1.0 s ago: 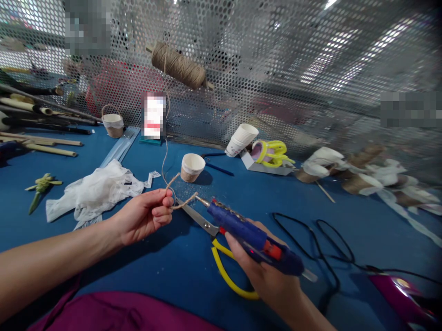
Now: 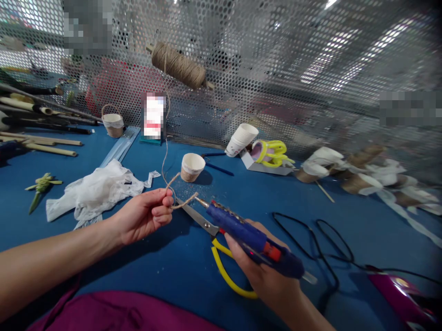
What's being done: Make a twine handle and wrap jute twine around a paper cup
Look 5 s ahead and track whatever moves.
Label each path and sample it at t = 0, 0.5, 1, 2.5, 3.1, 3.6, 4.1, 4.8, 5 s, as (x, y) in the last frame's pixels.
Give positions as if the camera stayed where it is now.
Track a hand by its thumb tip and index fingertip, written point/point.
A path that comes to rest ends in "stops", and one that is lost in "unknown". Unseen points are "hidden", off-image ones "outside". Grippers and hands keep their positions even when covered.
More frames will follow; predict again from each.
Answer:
blue hot glue gun: (253, 241) (260, 239) (251, 243) (253, 239) (256, 237) (266, 221) (260, 193) (261, 198) (261, 198)
short twisted twine handle: (173, 206) (173, 206) (173, 206) (172, 206) (172, 207) (171, 192) (170, 161) (210, 151) (217, 149)
left hand: (169, 196)/(169, 193) (169, 196)/(169, 194) (167, 195)/(168, 194) (167, 195)/(170, 194) (168, 195)/(169, 194) (162, 180)/(167, 181) (165, 152)/(173, 153) (216, 154)/(212, 162) (220, 157)/(211, 162)
right hand: (233, 234)/(229, 239) (237, 232)/(227, 236) (232, 233)/(224, 241) (235, 233)/(225, 245) (231, 234)/(223, 240) (239, 228)/(233, 224) (246, 197)/(249, 203) (246, 159)/(242, 163) (222, 153)/(221, 157)

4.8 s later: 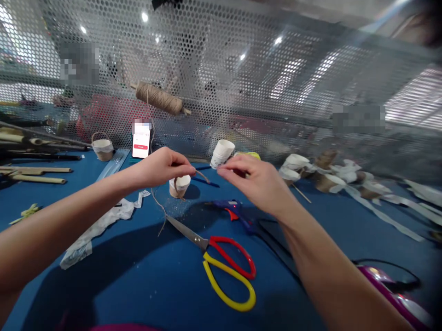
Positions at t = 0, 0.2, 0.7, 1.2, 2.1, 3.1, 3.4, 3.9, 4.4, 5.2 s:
short twisted twine handle: (189, 169) (195, 167) (187, 158) (184, 160) (182, 163) (181, 164) (182, 165) (197, 186) (200, 191) (219, 226)
jute-wrapped cup with lace trim: (179, 187) (179, 187) (179, 187) (179, 187) (179, 187) (179, 184) (180, 185) (182, 211) (183, 218) (185, 246)
left hand: (194, 172)/(192, 179) (198, 173)/(192, 178) (179, 162)/(180, 162) (178, 165)/(178, 165) (176, 168)/(177, 169) (180, 188)/(176, 166) (183, 196)/(180, 178) (177, 236)/(192, 195) (177, 246)/(194, 201) (169, 300)/(200, 242)
right hand: (220, 174)/(218, 178) (199, 170)/(200, 174) (195, 162)/(195, 165) (190, 165)/(190, 168) (188, 168)/(188, 172) (188, 171)/(188, 173) (190, 173)/(191, 175) (204, 206)/(200, 210) (206, 212)/(206, 226) (193, 215)/(190, 218)

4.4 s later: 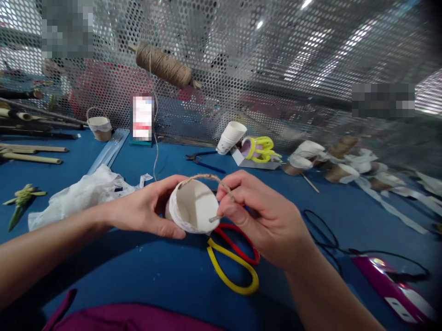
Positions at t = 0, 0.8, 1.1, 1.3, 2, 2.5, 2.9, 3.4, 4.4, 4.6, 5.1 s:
short twisted twine handle: (214, 177) (235, 218) (233, 218) (230, 214) (209, 186) (196, 163) (206, 170) (216, 202) (222, 215) (212, 197) (210, 193)
jute-wrapped cup with lace trim: (192, 208) (194, 239) (194, 238) (192, 231) (186, 202) (185, 203) (187, 213) (190, 228) (190, 231) (186, 214) (180, 206)
left hand: (184, 237)/(203, 188) (178, 300)/(211, 233) (189, 301)/(211, 237) (189, 280)/(204, 222) (195, 229)/(193, 180) (192, 225)/(197, 196) (178, 223)/(204, 205) (192, 273)/(201, 219) (194, 272)/(194, 224) (191, 251)/(189, 203) (186, 230)/(179, 183)
right hand: (221, 202)/(220, 218) (203, 204)/(200, 207) (201, 203)/(197, 208) (201, 202)/(198, 191) (209, 196)/(217, 215) (217, 182)/(208, 181) (207, 179)/(205, 180) (202, 201)/(199, 202) (191, 213)/(193, 213) (202, 201)/(201, 191) (198, 232)/(192, 225)

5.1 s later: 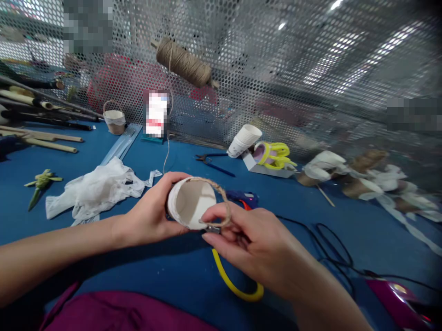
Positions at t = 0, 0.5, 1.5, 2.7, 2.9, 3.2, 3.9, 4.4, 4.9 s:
short twisted twine handle: (224, 195) (226, 198) (239, 216) (225, 197) (212, 179) (212, 178) (219, 187) (235, 190) (210, 165)
jute-wrapped cup with lace trim: (191, 204) (191, 205) (201, 234) (197, 221) (192, 208) (190, 206) (190, 203) (198, 217) (189, 196)
left hand: (195, 229)/(193, 181) (196, 228)/(195, 182) (202, 276)/(205, 219) (201, 260)/(202, 213) (200, 237)/(198, 199) (202, 231)/(196, 200) (198, 226)/(191, 190) (201, 250)/(207, 209) (200, 222)/(193, 184)
right hand: (209, 232)/(202, 225) (207, 226)/(205, 228) (206, 211)/(211, 214) (210, 201)/(210, 193) (216, 201)/(213, 199) (197, 214)/(199, 219) (213, 194)/(211, 200) (231, 190)/(225, 192) (199, 201)/(199, 204)

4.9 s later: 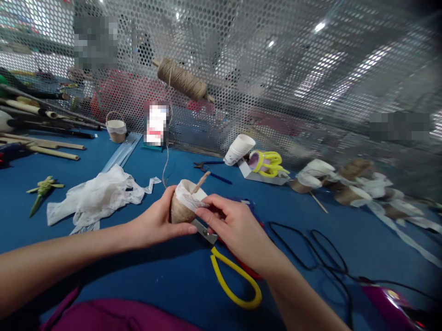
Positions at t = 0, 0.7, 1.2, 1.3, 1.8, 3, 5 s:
short twisted twine handle: (207, 174) (206, 174) (208, 176) (210, 184) (208, 221) (215, 199) hidden
jute-wrapped cup with lace trim: (188, 203) (185, 215) (187, 203) (187, 205) (193, 238) (192, 221) hidden
left hand: (198, 228)/(191, 191) (184, 207)/(196, 200) (196, 230)/(194, 190) (196, 236)/(196, 192) (199, 271)/(203, 222) (193, 259)/(201, 208) unknown
right hand: (197, 208)/(197, 210) (202, 213)/(199, 212) (195, 217)/(198, 208) (201, 220)/(200, 201) (208, 217)/(195, 213) (210, 238)/(212, 226) (225, 181)/(220, 180)

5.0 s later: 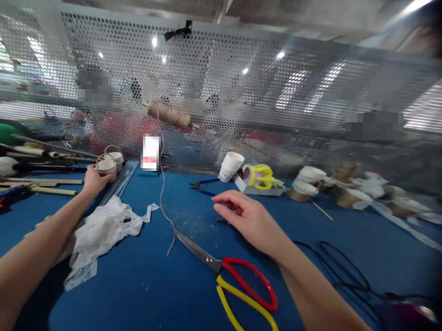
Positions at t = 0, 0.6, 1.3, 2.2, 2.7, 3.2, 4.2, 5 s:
white paper cup: (235, 162) (232, 163) (244, 138) (163, 249) (203, 317) (211, 293) (172, 250) (172, 243)
right hand: (215, 202)/(212, 201) (232, 163)/(235, 158) (249, 146)/(245, 145) outside outside outside outside (176, 269)/(175, 276)

